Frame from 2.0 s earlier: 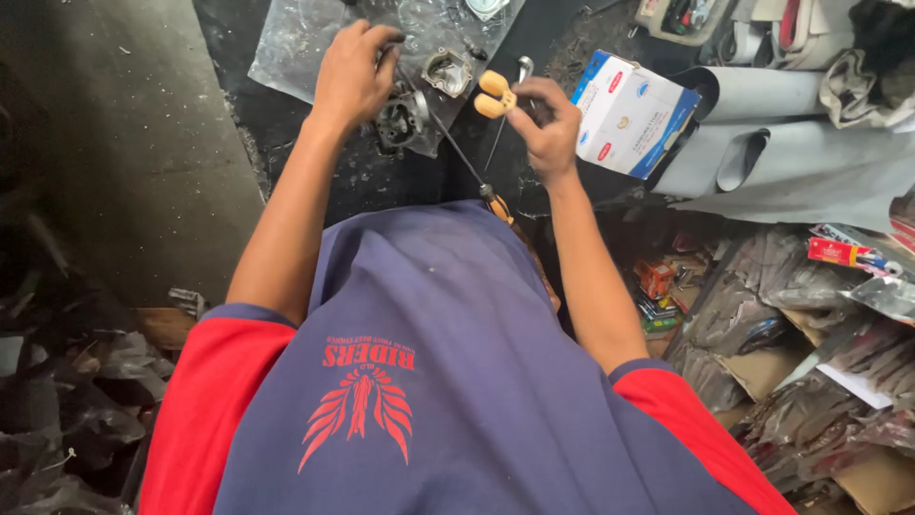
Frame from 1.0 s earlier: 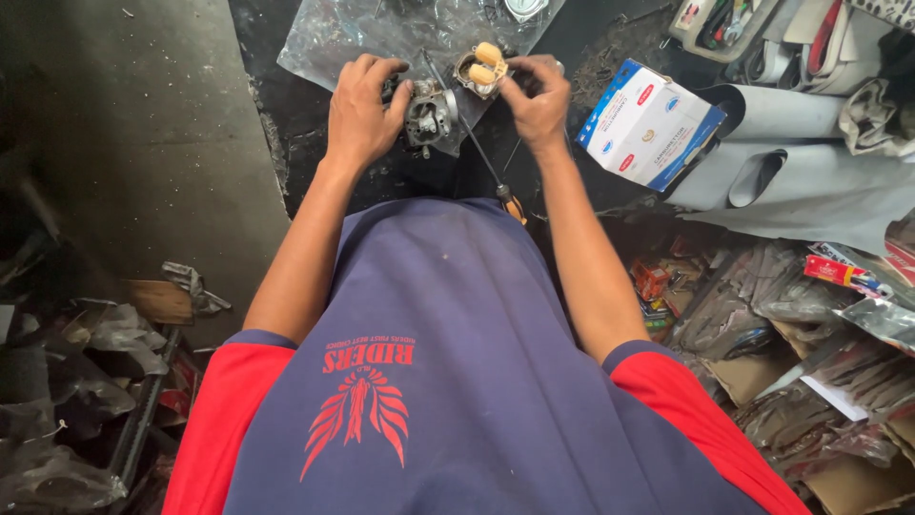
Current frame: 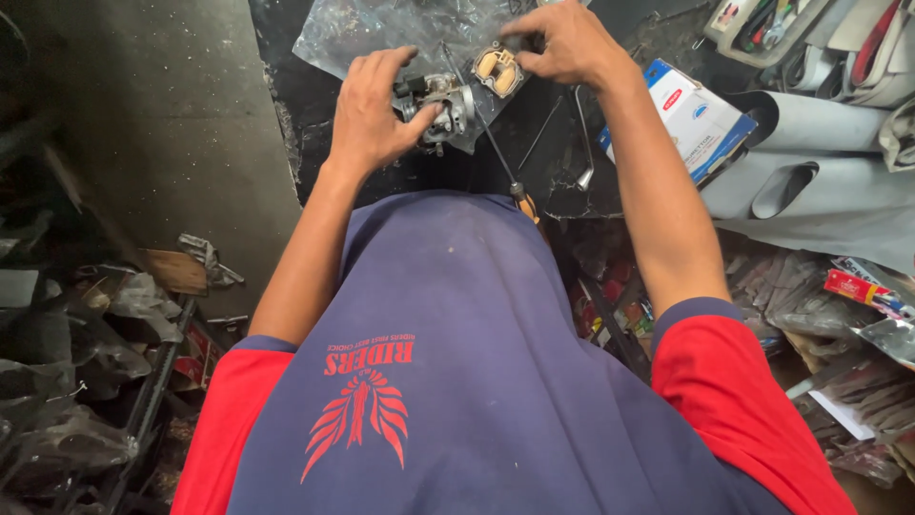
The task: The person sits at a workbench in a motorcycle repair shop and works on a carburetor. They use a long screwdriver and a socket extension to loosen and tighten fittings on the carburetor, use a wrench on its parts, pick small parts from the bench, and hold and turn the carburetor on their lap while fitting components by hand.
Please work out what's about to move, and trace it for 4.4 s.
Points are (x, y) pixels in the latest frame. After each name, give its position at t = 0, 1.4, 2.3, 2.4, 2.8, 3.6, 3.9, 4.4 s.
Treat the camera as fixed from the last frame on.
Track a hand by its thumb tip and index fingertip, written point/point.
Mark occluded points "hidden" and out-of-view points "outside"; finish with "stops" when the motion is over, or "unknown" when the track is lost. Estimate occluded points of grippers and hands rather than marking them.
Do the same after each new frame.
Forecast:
grey metal carburetor body: (437, 109) (419, 78) (324, 89) stops
long screwdriver with orange handle: (493, 143) (502, 91) (502, 106) (498, 108) (483, 166) (419, 208) (319, 197) outside
left hand: (433, 107)/(410, 51) (423, 91)/outside (406, 78)/outside (397, 84)/outside (410, 152)/(404, 135) (355, 109)/(397, 139) (199, 94)/(251, 145) outside/(45, 183)
right hand: (523, 59)/(503, 29) (515, 134)/(525, 130) (519, 153)/(527, 143) (523, 161)/(530, 151) (520, 241)/(529, 225) (454, 291)/(454, 255) (392, 309)/(393, 262) (468, 276)/(485, 235)

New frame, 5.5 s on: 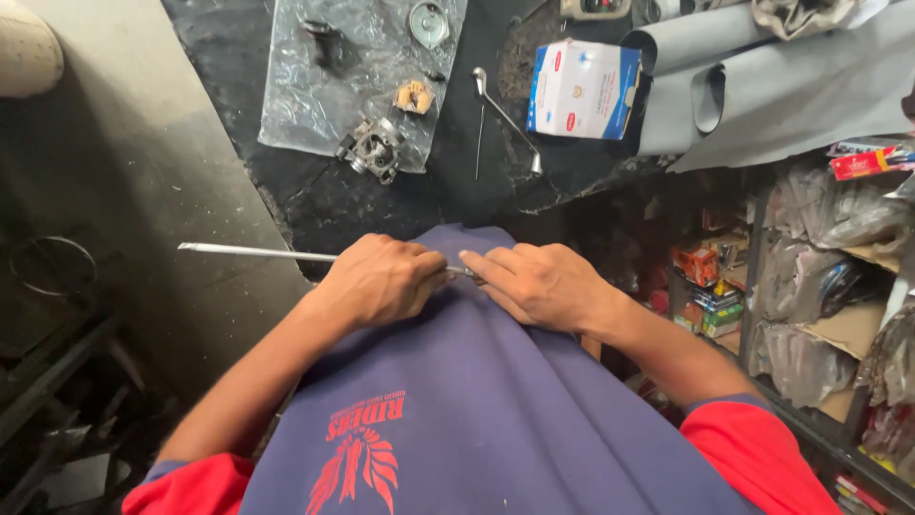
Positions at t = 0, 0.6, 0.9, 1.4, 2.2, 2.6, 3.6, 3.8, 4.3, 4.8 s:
grey metal carburetor body: (372, 149) (372, 149) (372, 149) (372, 149) (372, 149) (372, 149) (372, 149) (372, 149) (372, 149) (356, 173)
long screwdriver with orange handle: (386, 262) (408, 267) (433, 245) (439, 241) (443, 238) (445, 238) (443, 235) (446, 235) (440, 230) (427, 229)
left hand: (446, 278)/(423, 275) (412, 275)/(398, 265) (438, 256)/(442, 241) (450, 259)/(458, 238) (451, 253)/(458, 234) (452, 252)/(458, 230) (451, 249)/(456, 229) (452, 250)/(459, 230) (450, 246)/(453, 224) (392, 216)/(352, 157)
right hand: (487, 295)/(465, 259) (496, 304)/(487, 266) (502, 314)/(486, 265) (497, 314)/(486, 265) (488, 303)/(482, 257) (489, 305)/(483, 248) (491, 290)/(486, 249) (497, 291)/(494, 249) (484, 278)/(481, 241) (493, 292)/(490, 257)

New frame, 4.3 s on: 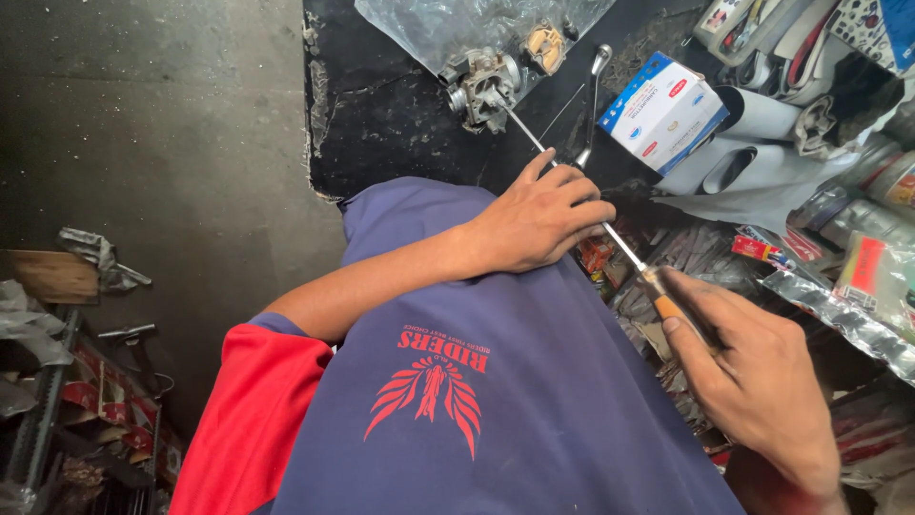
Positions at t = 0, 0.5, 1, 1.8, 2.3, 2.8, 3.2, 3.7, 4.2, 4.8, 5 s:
grey metal carburetor body: (482, 87) (492, 96) (489, 96) (490, 97) (487, 99) (497, 84) (496, 84) (496, 90) (498, 99) stops
long screwdriver with orange handle: (606, 226) (604, 229) (604, 236) (604, 235) (599, 244) (591, 251) (584, 255) (591, 260) (569, 283) (588, 271) (588, 271)
left hand: (594, 237)/(608, 215) (494, 148)/(484, 66) (498, 131)/(482, 78) (497, 134)/(482, 84) (490, 135)/(478, 87) (500, 124)/(475, 83) (500, 123)/(472, 85) (502, 131)/(475, 92) (502, 137)/(477, 94) stops
right hand: (670, 319)/(672, 272) (674, 337)/(677, 293) (669, 345)/(654, 283) (669, 346)/(661, 292) (674, 356)/(664, 299) (649, 362)/(643, 302) (636, 368)/(634, 308) (645, 373)/(635, 310) (633, 386)/(620, 334) (642, 380)/(634, 332) (642, 377)/(633, 330)

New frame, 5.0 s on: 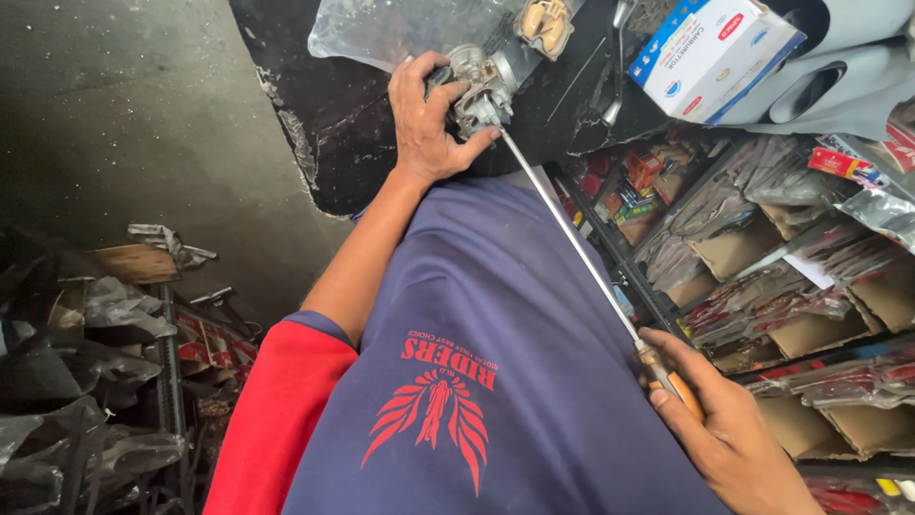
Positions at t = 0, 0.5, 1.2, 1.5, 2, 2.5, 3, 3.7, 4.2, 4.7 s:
grey metal carburetor body: (479, 89) (479, 86) (481, 95) (478, 97) (477, 97) (479, 92) (470, 84) (464, 56) (447, 52) (447, 70)
long screwdriver with orange handle: (596, 272) (595, 271) (596, 271) (594, 268) (598, 264) (599, 263) (592, 256) (644, 251) (612, 163) (629, 107)
left hand: (495, 131)/(461, 86) (495, 132)/(461, 86) (491, 135)/(466, 93) (485, 130)/(466, 93) (486, 131)/(468, 94) (487, 127)/(469, 89) (479, 119)/(459, 82) (476, 104)/(452, 59) (477, 97)/(435, 58) (468, 95)/(438, 66)
right hand: (651, 394)/(647, 337) (653, 391)/(646, 338) (652, 388)/(641, 332) (651, 388)/(643, 322) (657, 393)/(649, 328) (650, 391)/(645, 319) (655, 387)/(641, 315) (672, 372)/(687, 316) (610, 245)/(624, 220) (622, 191)/(638, 167)

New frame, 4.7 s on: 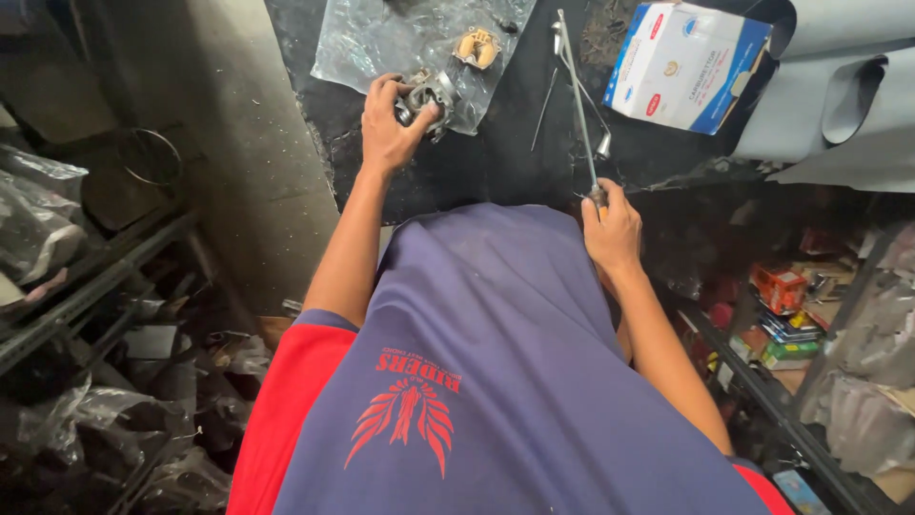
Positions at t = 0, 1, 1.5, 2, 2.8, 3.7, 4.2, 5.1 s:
grey metal carburetor body: (426, 103) (562, 28) stops
long screwdriver with orange handle: (583, 126) (622, 108) (687, 119) stops
left hand: (432, 110)/(411, 92) (391, 135)/(383, 136) (299, 240)/(288, 227) (176, 201)/(166, 184) outside outside outside outside
right hand: (588, 201)/(602, 179) (593, 173)/(615, 159) (519, 223)/(530, 213) (363, 221)/(419, 185) (346, 133)/(378, 166) outside outside outside

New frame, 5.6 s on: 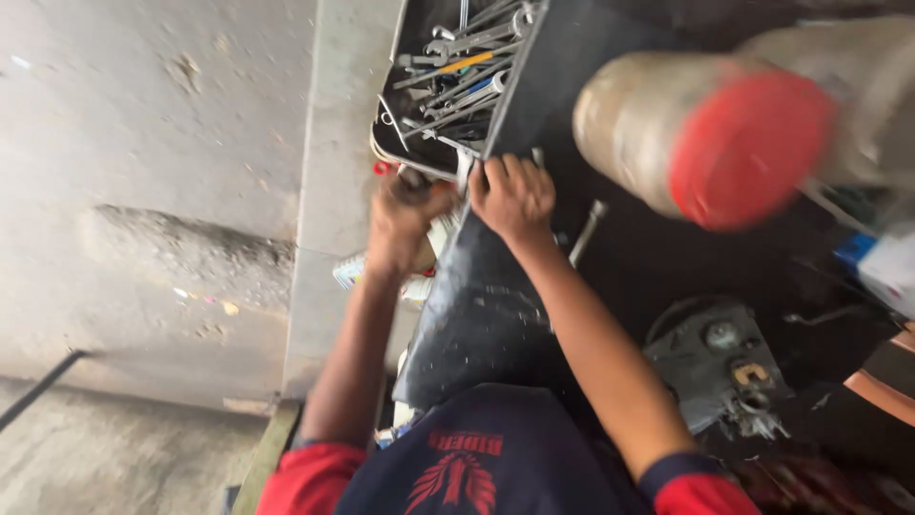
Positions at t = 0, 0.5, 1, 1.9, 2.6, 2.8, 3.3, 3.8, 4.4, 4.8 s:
grey metal carburetor body: (752, 416) (752, 416) (752, 416) (706, 345) outside outside outside stops
small steel wrench: (436, 179) (618, 431) outside (834, 441) outside outside outside outside stops
left hand: (447, 197)/(426, 183) (602, 448)/(572, 426) (724, 499)/(709, 475) (689, 360)/(707, 312) outside outside outside outside outside outside
right hand: (478, 160)/(495, 179) (642, 429)/(621, 414) outside (827, 439)/(817, 422) outside outside outside outside outside outside

